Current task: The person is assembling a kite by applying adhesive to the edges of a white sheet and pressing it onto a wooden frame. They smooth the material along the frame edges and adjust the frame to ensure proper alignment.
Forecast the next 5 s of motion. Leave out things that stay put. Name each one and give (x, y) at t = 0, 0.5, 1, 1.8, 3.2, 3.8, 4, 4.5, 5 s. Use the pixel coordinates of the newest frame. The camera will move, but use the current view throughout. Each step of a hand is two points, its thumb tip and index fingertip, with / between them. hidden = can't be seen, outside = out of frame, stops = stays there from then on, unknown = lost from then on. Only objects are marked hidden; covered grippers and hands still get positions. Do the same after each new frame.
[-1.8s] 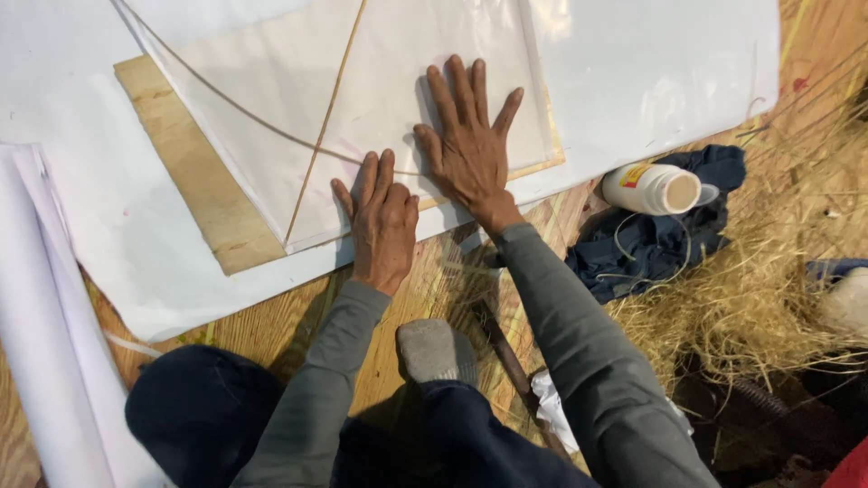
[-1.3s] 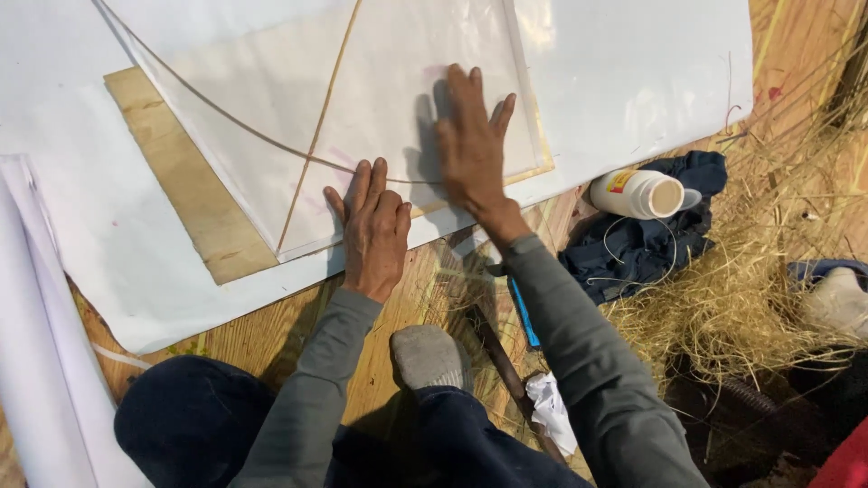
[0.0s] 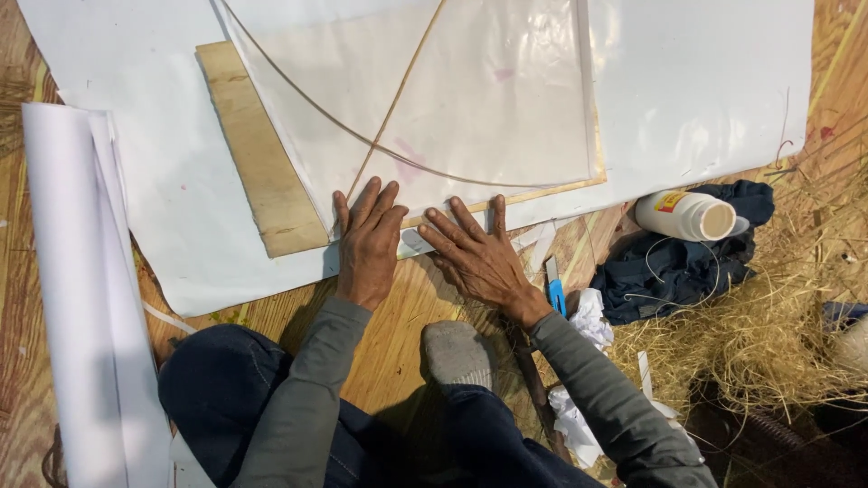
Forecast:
left hand: (404, 219)/(403, 204) (418, 255)/(421, 227) (424, 279)/(393, 231) (404, 264)/(361, 222) (434, 219)/(396, 177) (408, 174)/(376, 124) (407, 172)/(374, 122) (397, 168)/(370, 123) (381, 165)/(355, 121)
right hand: (433, 258)/(416, 225) (435, 254)/(421, 218) (436, 252)/(424, 217) (433, 244)/(442, 195) (474, 142)/(496, 89) (492, 137)/(516, 81) (543, 114)/(573, 65) (395, 206)/(448, 142) (484, 186)/(560, 143)

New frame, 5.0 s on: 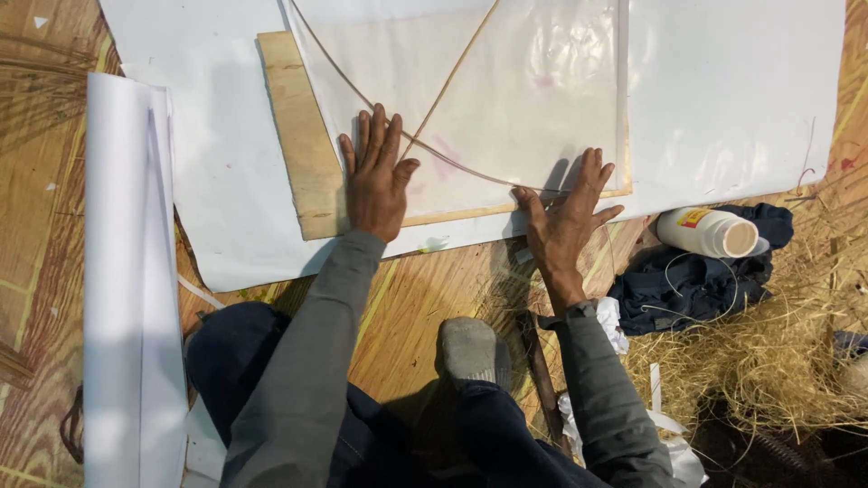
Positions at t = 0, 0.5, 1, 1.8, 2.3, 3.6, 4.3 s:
left hand: (417, 159)/(397, 115) (366, 209)/(305, 163) (369, 211)/(308, 162) (365, 211)/(307, 163) (365, 211)/(306, 165) (554, 259)/(557, 200) (528, 257)/(535, 204)
right hand: (513, 188)/(591, 151) (515, 190)/(584, 155) (373, 213)/(409, 158) (638, 295)/(657, 278) (642, 297)/(651, 298) (589, 127)/(624, 80) (623, 127)/(638, 80)

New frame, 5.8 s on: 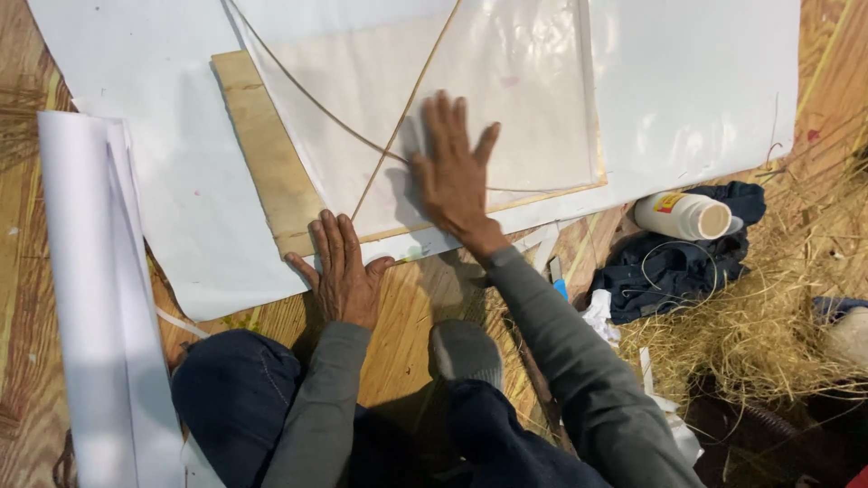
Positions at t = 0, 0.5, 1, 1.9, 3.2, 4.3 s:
white kite with bamboo frame: (433, 52) (433, 52) (433, 52) (439, 50) (465, 53) (479, 57)
left hand: (392, 260)/(343, 218) (354, 244)/(301, 218) (352, 229)/(284, 214) (353, 236)/(312, 217) (426, 273)/(402, 238) (437, 249)/(442, 260)
right hand: (417, 150)/(429, 98) (348, 189)/(362, 130) (375, 183)/(383, 126) (602, 189)/(635, 159) (547, 236)/(578, 212) (490, 267)/(489, 251)

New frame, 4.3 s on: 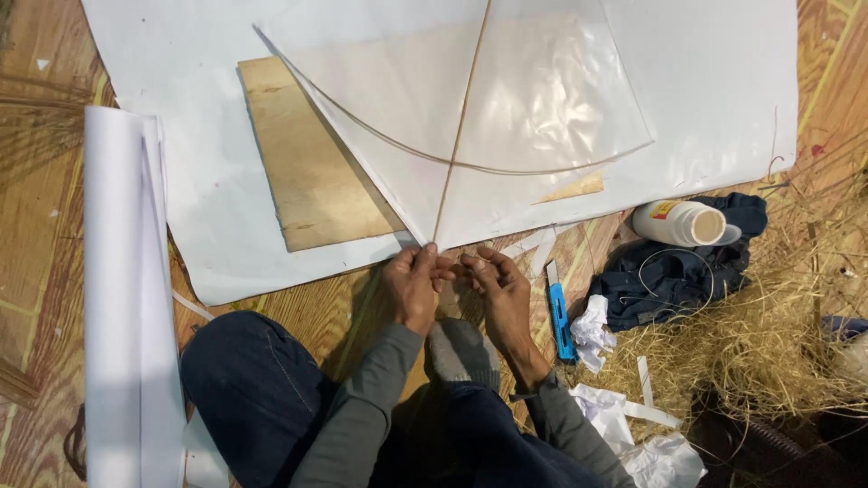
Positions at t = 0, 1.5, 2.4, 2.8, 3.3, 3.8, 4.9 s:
white kite with bamboo frame: (473, 65) (412, 92) (458, 90) (451, 81) (403, 77) (397, 88) (402, 86)
left hand: (432, 245)/(437, 256) (313, 274)/(308, 273) (412, 226)/(416, 240) (384, 195)/(384, 206) (406, 213)/(407, 222) (422, 209)/(427, 215) (430, 208)/(435, 214)
right hand: (480, 262)/(481, 248) (550, 231)/(554, 218) (520, 250)/(538, 236) (536, 227)/(552, 204) (550, 150)/(575, 124) (588, 184)/(614, 165) (577, 196)/(584, 172)

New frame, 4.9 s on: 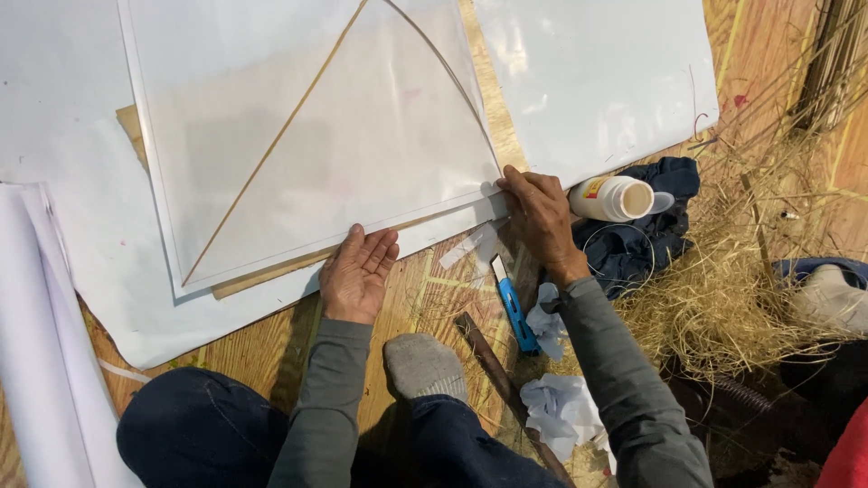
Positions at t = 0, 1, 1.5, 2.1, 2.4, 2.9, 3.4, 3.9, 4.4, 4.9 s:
white kite with bamboo frame: (296, 108) (298, 120) (297, 120) (300, 120) (299, 120) (303, 114) (303, 112) (302, 113) (304, 113) (317, 107)
left hand: (360, 227)/(368, 231) (451, 201)/(445, 203) (454, 189)/(444, 200) (455, 190)/(442, 201) (443, 204)/(429, 207) (396, 221)/(376, 230) (364, 224)/(353, 238) (362, 217)/(352, 235) (360, 218)/(351, 231) (389, 206)/(380, 218)
right hand: (508, 189)/(506, 166) (509, 184)/(512, 150) (516, 171)/(542, 133) (481, 215)/(492, 181) (480, 214)/(492, 178) (479, 215)/(494, 176) (480, 215)/(493, 177) (463, 221)/(487, 178) (397, 247)/(403, 200) (465, 221)/(487, 175)

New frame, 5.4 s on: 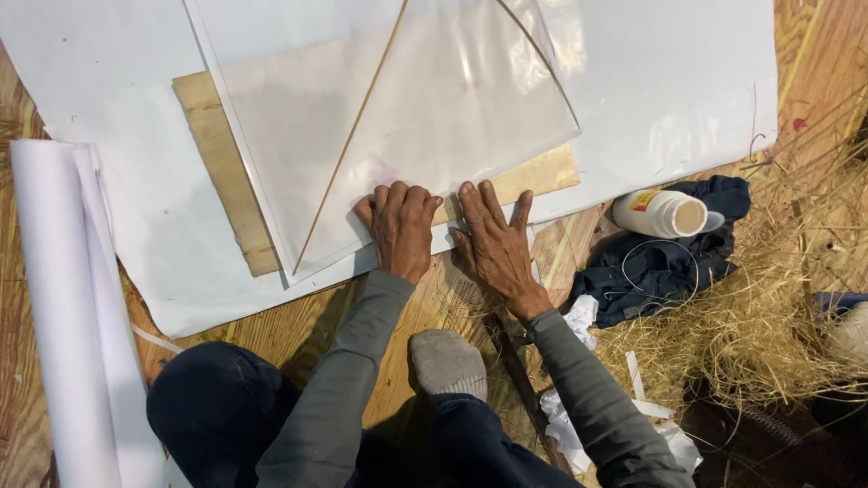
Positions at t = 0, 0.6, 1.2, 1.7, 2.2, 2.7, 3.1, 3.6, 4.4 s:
white kite with bamboo frame: (369, 92) (367, 95) (371, 92) (371, 91) (374, 83) (377, 81) (374, 75) (384, 75) (387, 75)
left hand: (439, 197)/(424, 207) (381, 232)/(375, 238) (367, 232)/(356, 240) (366, 230)/(356, 238) (371, 212)/(363, 228) (376, 229)/(361, 220) (355, 244)/(344, 231) (342, 249)/(342, 244) (341, 246)/(334, 255)
right hand: (455, 231)/(459, 188) (451, 232)/(458, 190) (450, 231)/(459, 188) (377, 268)/(380, 219) (452, 217)/(465, 167) (420, 230)/(414, 190) (394, 210)/(367, 185) (407, 215)/(384, 188) (405, 204)/(397, 168)

